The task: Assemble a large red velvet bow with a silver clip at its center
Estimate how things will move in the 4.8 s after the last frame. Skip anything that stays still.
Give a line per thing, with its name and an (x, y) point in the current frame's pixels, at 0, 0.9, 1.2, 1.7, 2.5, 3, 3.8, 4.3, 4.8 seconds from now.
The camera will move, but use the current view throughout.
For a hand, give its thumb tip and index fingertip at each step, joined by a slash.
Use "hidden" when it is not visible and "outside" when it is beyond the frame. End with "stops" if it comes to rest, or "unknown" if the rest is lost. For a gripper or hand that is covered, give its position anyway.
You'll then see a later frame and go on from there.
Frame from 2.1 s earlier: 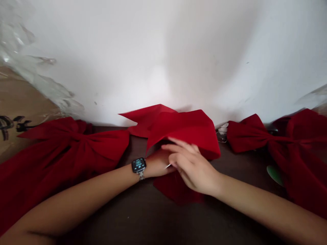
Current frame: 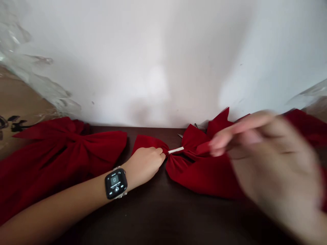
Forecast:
large red velvet bow: (197, 167) (208, 156) (206, 154) (202, 152) (203, 151) (206, 149) (204, 145) stops
silver hair clip: (176, 150) (178, 145) (176, 144) (174, 149) (173, 144) (177, 143) (175, 147) (174, 151) (172, 150)
left hand: (159, 161)/(160, 162) (171, 157)/(162, 157) (171, 150)/(163, 153) (161, 158)/(159, 161) (162, 150)/(163, 153) (168, 149)/(168, 151) (170, 142)/(166, 144) (169, 143)/(166, 145) (168, 144)/(174, 151)
right hand: (222, 160)/(214, 161) (178, 160)/(174, 163) (178, 161)/(175, 165) (175, 165)/(174, 171) (177, 158)/(176, 163) (182, 155)/(180, 159) (181, 151)/(179, 153) (181, 154)/(178, 156) (183, 153)/(180, 156)

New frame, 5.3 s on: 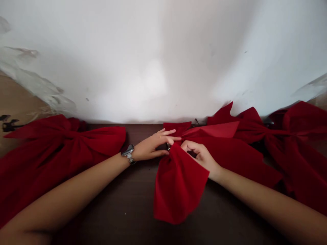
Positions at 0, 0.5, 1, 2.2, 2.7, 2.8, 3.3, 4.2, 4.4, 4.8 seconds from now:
large red velvet bow: (189, 160) (191, 151) (191, 150) (190, 155) (190, 156) (190, 156) (190, 164) (195, 160) (195, 160) (194, 165)
silver hair clip: (169, 146) (165, 150) (164, 150) (165, 152) (165, 152) (164, 153) (170, 157) hidden hidden hidden
left hand: (170, 153)/(175, 149) (170, 155)/(175, 147) (172, 155)/(178, 146) (171, 159)/(169, 155) (172, 158)/(168, 153) (172, 158)/(169, 154) (174, 159)/(172, 158) (173, 160)/(174, 161) (174, 164)/(174, 164) (172, 171)/(170, 168)
right hand: (180, 153)/(182, 158) (180, 150)/(179, 149) (180, 150)/(182, 151) (179, 156)/(182, 158) (180, 156)/(186, 159) (179, 157)/(185, 158) (186, 149)/(188, 152) (186, 141)/(188, 144) (185, 142)/(187, 146) (181, 150)/(185, 154)

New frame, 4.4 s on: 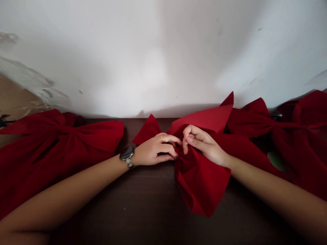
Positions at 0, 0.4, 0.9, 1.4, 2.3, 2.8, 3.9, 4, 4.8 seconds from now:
large red velvet bow: (197, 155) (196, 161) (193, 150) (192, 155) (190, 146) (188, 154) (186, 149) (187, 149) (190, 150)
left hand: (174, 159)/(175, 159) (172, 167)/(171, 163) (167, 164)/(172, 146) (167, 167)/(169, 156) (172, 143)/(169, 149) (171, 161)/(171, 164) (176, 151)/(177, 154) (176, 151)/(177, 155) (174, 164)/(174, 156)
right hand: (186, 137)/(188, 140) (182, 145)/(186, 149) (187, 134)/(190, 139) (185, 140)/(187, 143) (179, 146)/(181, 146) (178, 147)/(183, 149) (175, 162)/(168, 154) (175, 162)/(168, 155) (180, 159)/(179, 157)

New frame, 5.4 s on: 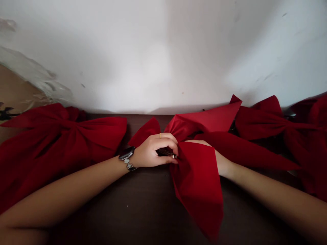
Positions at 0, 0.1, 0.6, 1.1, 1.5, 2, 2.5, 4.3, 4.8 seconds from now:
silver hair clip: (170, 154) (170, 154) (168, 151) (172, 148) (172, 148) (172, 148) (172, 149) (168, 152) (168, 155)
left hand: (178, 165)/(177, 156) (179, 164)/(176, 156) (176, 163)/(174, 138) (176, 155)/(174, 150) (176, 156)/(173, 149) (178, 156)/(175, 150) (177, 156)/(174, 151) (179, 158)/(174, 157) (180, 164)/(174, 158)
right hand: (182, 160)/(178, 155) (181, 160)/(178, 155) (181, 156)/(179, 152) (185, 151)/(183, 152) (187, 151)/(183, 147) (186, 150)/(180, 146) unknown

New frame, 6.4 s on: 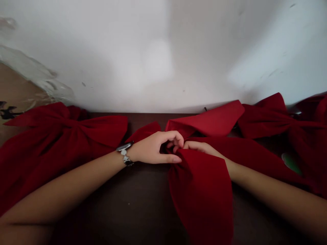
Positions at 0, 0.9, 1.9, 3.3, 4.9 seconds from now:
large red velvet bow: (198, 155) (194, 154) (193, 149) (196, 146) (196, 141)
left hand: (181, 160)/(180, 150) (173, 163)/(175, 160) (182, 150)/(181, 152) (178, 150)/(176, 152) (180, 144)/(179, 143)
right hand: (183, 159)/(183, 160) (181, 171)/(177, 165) (183, 165)/(175, 153) (185, 154)/(180, 147) unknown

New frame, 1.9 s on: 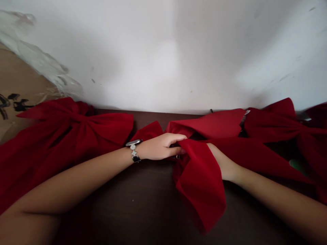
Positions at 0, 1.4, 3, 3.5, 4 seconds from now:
large red velvet bow: (199, 150) (203, 146) (203, 142) (201, 141) (199, 143)
left hand: (189, 150)/(187, 152) (185, 150)/(183, 151) (186, 144)/(185, 143) (184, 146)/(184, 145) (184, 150)/(185, 147)
right hand: (188, 165)/(180, 153) (191, 154)/(187, 147) unknown

